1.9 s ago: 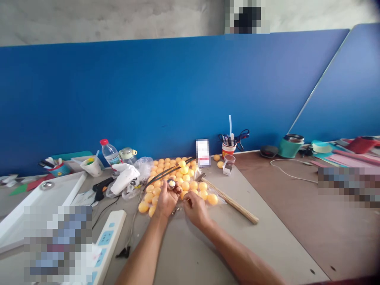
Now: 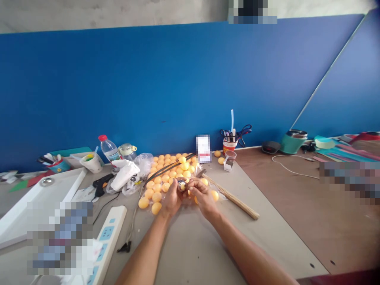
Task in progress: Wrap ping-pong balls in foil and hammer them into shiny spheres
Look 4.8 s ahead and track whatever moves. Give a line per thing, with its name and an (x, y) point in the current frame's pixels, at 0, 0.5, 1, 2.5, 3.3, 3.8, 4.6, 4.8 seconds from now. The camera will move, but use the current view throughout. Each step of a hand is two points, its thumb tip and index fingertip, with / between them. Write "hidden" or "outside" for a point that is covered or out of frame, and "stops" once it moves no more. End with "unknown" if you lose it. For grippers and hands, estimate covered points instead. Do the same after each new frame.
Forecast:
right hand: (189, 188)/(189, 190) (189, 188)/(189, 190) (187, 189)/(189, 192) (188, 189)/(191, 191) (188, 189)/(191, 192) (187, 188)/(192, 192) (190, 184)/(191, 188) (190, 185)/(189, 183)

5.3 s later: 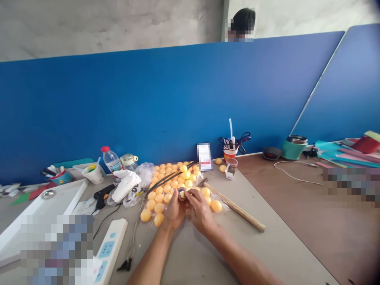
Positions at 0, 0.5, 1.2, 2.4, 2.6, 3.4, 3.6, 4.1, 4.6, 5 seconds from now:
shiny foil-covered ping-pong ball: (182, 195) (179, 194) (167, 192) (171, 192) (171, 192) (178, 193) (179, 193) (184, 193) stops
left hand: (177, 188)/(185, 191) (184, 194)/(184, 190) (176, 191)/(171, 190) (165, 186)/(173, 187) (166, 186)/(173, 187) (175, 189)/(178, 185) (176, 190)/(178, 185) (180, 191)/(182, 186) (183, 192)/(185, 187) (183, 192)/(186, 187)
right hand: (191, 202)/(181, 192) (194, 203)/(185, 192) (184, 211)/(183, 216) (182, 218)/(183, 223) (184, 213)/(184, 219) (189, 203)/(187, 206) (189, 203)/(187, 201) (191, 200)/(191, 201) (191, 197)/(191, 200) (191, 196)/(192, 199)

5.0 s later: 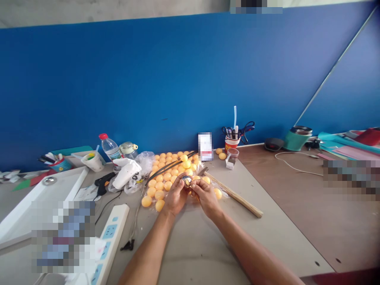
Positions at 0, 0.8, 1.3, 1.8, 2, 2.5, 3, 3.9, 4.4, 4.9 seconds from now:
shiny foil-covered ping-pong ball: (187, 181) (188, 181) (188, 182) (189, 182) (190, 182) (188, 181) (189, 181) (178, 180) (175, 180) (179, 180)
left hand: (184, 180)/(187, 175) (184, 180)/(186, 174) (185, 180)/(187, 175) (187, 180)/(188, 176) (188, 181)/(189, 176) (184, 179)/(185, 174) (185, 180)/(188, 175) (180, 179)/(179, 174) (180, 179)/(178, 176) (175, 176)/(178, 169)
right hand: (191, 184)/(192, 187) (191, 184)/(193, 188) (191, 184)/(193, 188) (191, 184)/(193, 187) (191, 183)/(196, 188) (193, 182)/(195, 182) (194, 181)/(195, 181) (212, 174)/(212, 170) (213, 179)/(213, 175) (215, 182)/(213, 179)

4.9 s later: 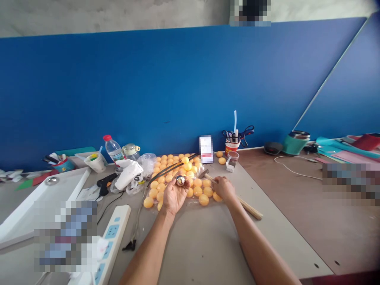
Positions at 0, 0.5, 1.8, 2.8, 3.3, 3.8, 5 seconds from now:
shiny foil-covered ping-pong ball: (180, 181) (180, 178) (172, 182) stops
wooden-handled hammer: (232, 196) (232, 196) (232, 196) (232, 190) (211, 198) (205, 203) (207, 202)
left hand: (177, 178)/(180, 171) (177, 178)/(178, 173) (180, 181)/(175, 177) (170, 175)/(175, 180) (170, 175)/(175, 179) (168, 173)/(175, 177) (165, 173)/(174, 178)
right hand: (216, 184)/(214, 182) (216, 176)/(214, 171) (190, 193)/(185, 195) (231, 191)/(227, 190) (200, 190)/(201, 190) (195, 197)/(201, 201) (196, 196)/(203, 202)

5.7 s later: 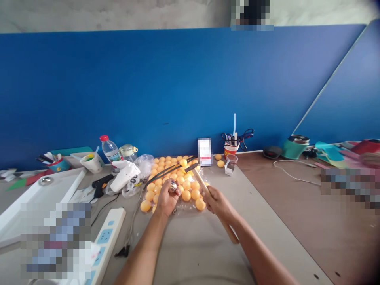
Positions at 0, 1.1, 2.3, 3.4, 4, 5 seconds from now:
shiny foil-covered ping-pong ball: (173, 188) (171, 188) (167, 184) (178, 186) (183, 187) (186, 188)
wooden-handled hammer: (213, 202) (226, 191) (229, 202) stops
left hand: (172, 179)/(172, 181) (171, 179)/(172, 181) (164, 178)/(167, 177) (175, 180)/(179, 178) (182, 185)/(184, 181) (182, 183)/(187, 181)
right hand: (202, 192)/(204, 197) (219, 189)/(220, 190) (184, 212)/(181, 216) (193, 186)/(196, 192) (192, 191)/(194, 193) (190, 192)/(191, 193)

